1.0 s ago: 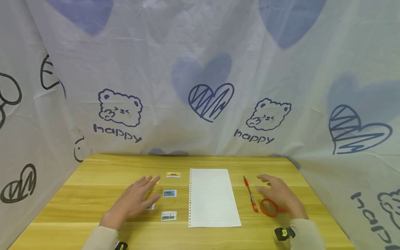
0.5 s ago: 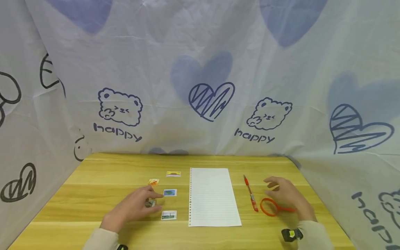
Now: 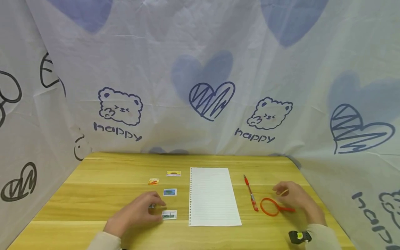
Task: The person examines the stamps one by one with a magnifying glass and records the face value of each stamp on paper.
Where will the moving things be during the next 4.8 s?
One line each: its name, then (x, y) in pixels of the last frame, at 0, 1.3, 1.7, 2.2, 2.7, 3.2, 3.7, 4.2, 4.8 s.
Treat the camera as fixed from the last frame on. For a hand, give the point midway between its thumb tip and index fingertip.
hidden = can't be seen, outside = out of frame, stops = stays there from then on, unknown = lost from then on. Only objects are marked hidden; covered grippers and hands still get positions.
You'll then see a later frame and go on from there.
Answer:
red magnifying glass: (273, 207) (273, 208) (273, 207) (272, 207) (274, 206) (266, 196) (250, 194) (235, 193) (224, 192)
right hand: (270, 191) (280, 204) (279, 205) (279, 206) (281, 205) (273, 196) (257, 193) (244, 191) (234, 189)

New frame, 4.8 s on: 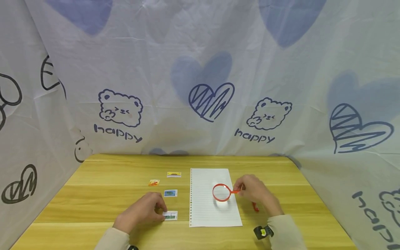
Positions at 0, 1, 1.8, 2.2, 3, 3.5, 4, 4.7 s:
red magnifying glass: (224, 192) (208, 198) (195, 202) (190, 205) (184, 209) (182, 211) stops
right hand: (235, 189) (218, 193) (206, 196) (202, 198) (196, 201) (194, 202) stops

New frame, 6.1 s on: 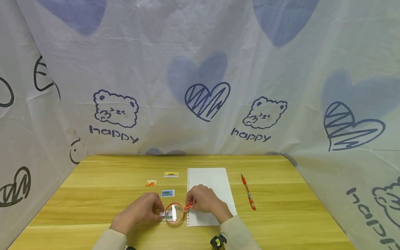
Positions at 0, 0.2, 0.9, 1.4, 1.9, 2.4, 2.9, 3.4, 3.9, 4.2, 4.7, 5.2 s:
red magnifying glass: (177, 212) (177, 212) (180, 209) (190, 203) (206, 198) (220, 195) (229, 194) (242, 192) (253, 190) (258, 190) (270, 189) (275, 190)
right hand: (190, 203) (190, 203) (192, 201) (201, 196) (216, 193) (230, 191) (238, 191) (249, 191) (261, 190) (265, 190) (275, 190) (281, 192)

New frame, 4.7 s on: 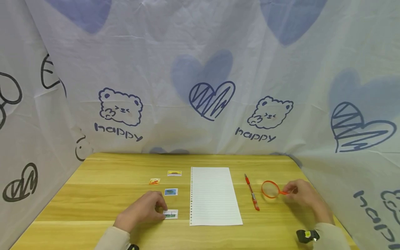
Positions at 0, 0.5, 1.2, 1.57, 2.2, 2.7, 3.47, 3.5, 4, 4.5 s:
red magnifying glass: (274, 190) (280, 191) (278, 194) (278, 195) stops
left hand: (167, 209) (167, 210) (166, 210) (166, 210) (166, 210) (167, 210) (167, 210) (167, 210) (171, 197) (182, 189)
right hand: (280, 191) (285, 193) (283, 195) (283, 196) (284, 197) (285, 197) (282, 189) (282, 189) (273, 184) (263, 180)

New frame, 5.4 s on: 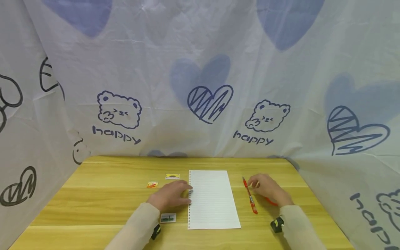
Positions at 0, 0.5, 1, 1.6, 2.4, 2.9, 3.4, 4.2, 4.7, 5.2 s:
red pen: (249, 194) (249, 194) (250, 195) (250, 195) (249, 197) (245, 189) (238, 174) (227, 168) (220, 170) (214, 172)
right hand: (246, 186) (245, 188) (245, 187) (244, 185) (245, 185) (242, 182) (233, 177) (216, 173) (207, 176) (202, 179)

